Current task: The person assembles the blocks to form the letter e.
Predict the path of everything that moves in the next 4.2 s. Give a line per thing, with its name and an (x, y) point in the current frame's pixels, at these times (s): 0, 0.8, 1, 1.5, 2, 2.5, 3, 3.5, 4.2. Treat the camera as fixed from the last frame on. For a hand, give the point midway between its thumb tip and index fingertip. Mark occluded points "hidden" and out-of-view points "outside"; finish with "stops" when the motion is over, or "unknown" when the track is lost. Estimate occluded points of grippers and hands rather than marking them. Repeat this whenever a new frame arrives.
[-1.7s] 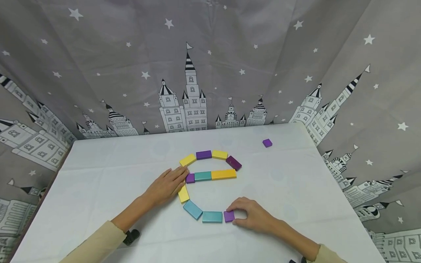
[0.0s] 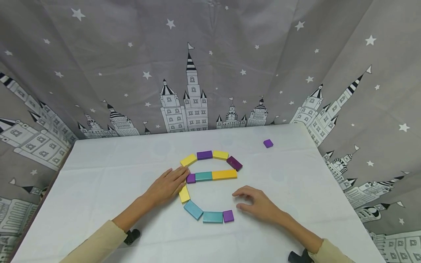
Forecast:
small purple square block: (268, 143) (268, 144) (269, 143) (269, 143) (263, 152) (254, 166) (249, 188) (242, 206) (239, 211)
right hand: (227, 200) (259, 146) (261, 143) (261, 143) (256, 152) (247, 167) (240, 189) (234, 205) (232, 210)

